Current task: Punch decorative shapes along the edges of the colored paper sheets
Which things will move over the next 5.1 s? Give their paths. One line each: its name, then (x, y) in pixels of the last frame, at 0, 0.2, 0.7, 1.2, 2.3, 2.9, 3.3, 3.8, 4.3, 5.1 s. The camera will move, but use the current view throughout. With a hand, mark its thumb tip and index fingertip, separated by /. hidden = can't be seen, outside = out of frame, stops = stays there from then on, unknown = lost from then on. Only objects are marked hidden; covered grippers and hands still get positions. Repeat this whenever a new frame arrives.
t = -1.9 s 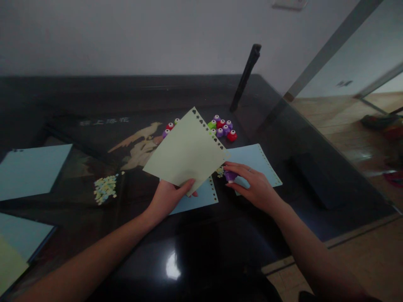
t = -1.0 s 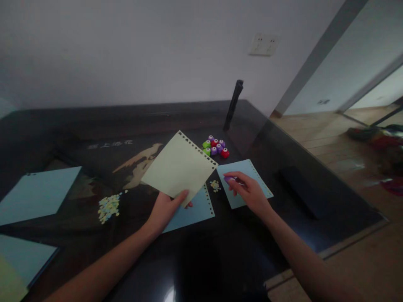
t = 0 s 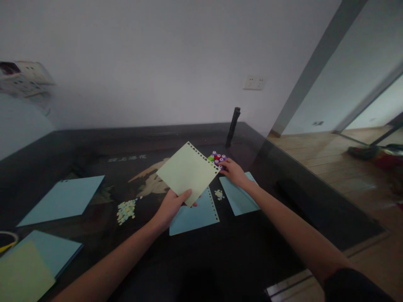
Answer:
light green paper sheet: (188, 172) (193, 177) (214, 198) (232, 194) (244, 179) (243, 181) (243, 182) (242, 183) (244, 190) (244, 190)
left hand: (193, 190)/(194, 190) (196, 193)/(197, 195) (202, 206)/(203, 197) (201, 180)/(201, 171) (224, 179)/(227, 178) (223, 180)/(226, 178) (224, 180)/(226, 179) (224, 180)/(226, 179) (227, 178)/(228, 180) (183, 194)/(182, 182)
right hand: (221, 172)/(217, 165) (222, 169)/(220, 166) (221, 179)/(223, 179) (234, 181)/(234, 179) (256, 185)/(255, 182) (256, 186)/(254, 179) (256, 186)/(252, 181) (256, 186)/(252, 184) (255, 186)/(253, 185) (204, 192)/(202, 179)

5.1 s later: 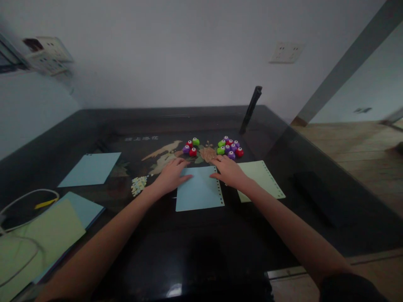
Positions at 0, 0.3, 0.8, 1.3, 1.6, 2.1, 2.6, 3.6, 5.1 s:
light blue paper sheet: (199, 187) (199, 187) (199, 187) (199, 178) (205, 162) (206, 163) (218, 167) (230, 165) (251, 143)
purple craft punch: (186, 149) (186, 149) (186, 149) (186, 149) (186, 149) (186, 149) (186, 149) (186, 155) (219, 167)
left hand: (191, 175)/(190, 164) (192, 179)/(191, 165) (192, 179)/(191, 168) (189, 165)/(187, 159) (190, 166)/(191, 168) (191, 165)/(192, 168) (197, 172)/(195, 179) (193, 154)/(195, 156) (225, 169)/(227, 163)
right hand: (211, 175)/(210, 163) (211, 178)/(211, 165) (212, 176)/(211, 169) (214, 166)/(216, 164) (222, 155)/(224, 153) (219, 164)/(222, 164) (229, 169)/(233, 170) (238, 171)/(241, 173) (251, 160)/(255, 163)

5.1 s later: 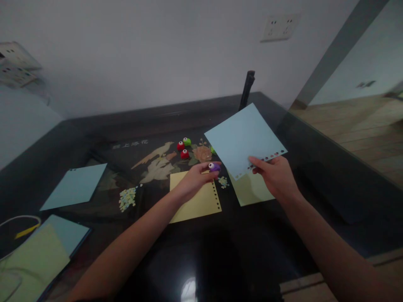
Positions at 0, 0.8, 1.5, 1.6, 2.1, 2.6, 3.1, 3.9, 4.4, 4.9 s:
light blue paper sheet: (245, 140) (245, 138) (239, 140) (237, 141) (234, 144) (235, 146) (237, 148) stops
purple craft punch: (214, 169) (225, 175) (226, 177) stops
left hand: (219, 172)/(221, 164) (228, 178)/(228, 172) (231, 180)/(227, 177) stops
right hand: (248, 159)/(252, 161) (248, 158)/(250, 164) (244, 160)/(247, 171) (242, 162)/(245, 170) (238, 167)/(239, 170) (233, 171)/(236, 172) (230, 174)/(234, 174) (230, 173)/(231, 170) (230, 173)/(232, 169) (230, 174)/(233, 173)

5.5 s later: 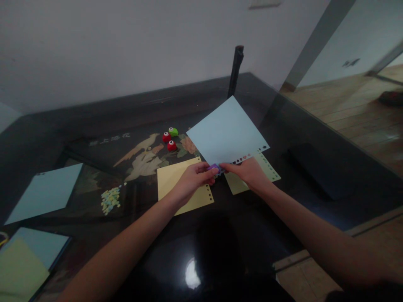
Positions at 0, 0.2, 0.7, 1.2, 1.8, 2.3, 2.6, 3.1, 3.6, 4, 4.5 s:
light blue paper sheet: (229, 133) (229, 133) (230, 133) (230, 133) (229, 134) (229, 133) (230, 133) (231, 133) (230, 133) (232, 132) (239, 128)
left hand: (220, 170)/(220, 169) (220, 170)/(220, 168) (219, 170)/(220, 168) (219, 170)/(220, 167) (219, 170)/(220, 169) (219, 170)/(219, 169) (219, 170)/(219, 169) (219, 171)/(219, 168) (220, 171)/(220, 168) (219, 173)/(218, 167) (211, 180)/(217, 163)
right hand: (221, 164)/(225, 165) (221, 164)/(222, 161) (220, 163)/(222, 160) (220, 163)/(222, 161) (220, 164)/(220, 159) (220, 164)/(220, 159) (219, 165)/(219, 160) (220, 165)/(219, 159) (220, 164)/(219, 161) (220, 163)/(221, 159) (227, 155)/(229, 151)

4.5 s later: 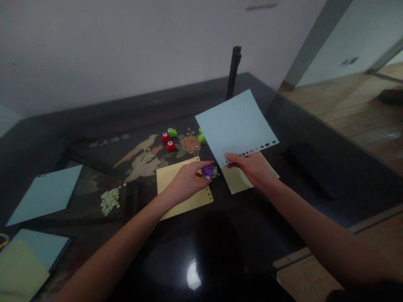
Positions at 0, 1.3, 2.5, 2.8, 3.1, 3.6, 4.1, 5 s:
light blue paper sheet: (237, 128) (262, 112) (240, 122) (227, 142) (230, 150) (239, 157) (247, 162) (245, 165)
purple craft punch: (207, 172) (202, 144) (205, 140) stops
left hand: (210, 179)/(215, 163) (208, 146)/(208, 143) (193, 115)/(201, 121) (200, 128)/(201, 121) (206, 142)/(206, 120) (215, 150)/(218, 136) (219, 158)/(223, 149) (220, 162)/(222, 151)
right hand: (225, 154)/(227, 150) (245, 138)/(245, 134) (236, 149)/(235, 145) (236, 164)/(235, 161) (245, 170)/(240, 164) (254, 150)/(250, 145) (257, 154)/(256, 149) (255, 158)/(254, 152)

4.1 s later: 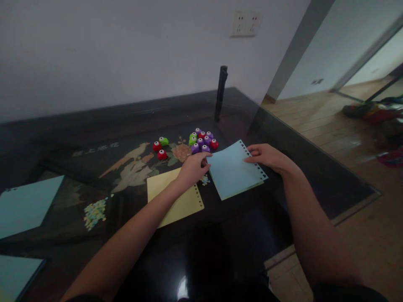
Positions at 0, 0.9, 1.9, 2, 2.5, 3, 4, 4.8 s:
yellow paper sheet: (176, 197) (176, 197) (176, 197) (176, 197) (176, 197) (176, 197) (170, 191) (163, 170)
left hand: (209, 165)/(213, 157) (211, 169)/(212, 159) (210, 169)/(211, 163) (210, 168)/(211, 162) (158, 179)/(158, 171) (160, 194)/(158, 174) (154, 182)/(151, 172) (162, 184)/(164, 178)
right hand: (244, 162)/(243, 157) (242, 165)/(242, 160) (241, 159)/(241, 157) (242, 157)/(241, 156) (205, 171)/(201, 168) (188, 184)/(181, 167) (184, 167)/(187, 164) (190, 138)/(189, 150)

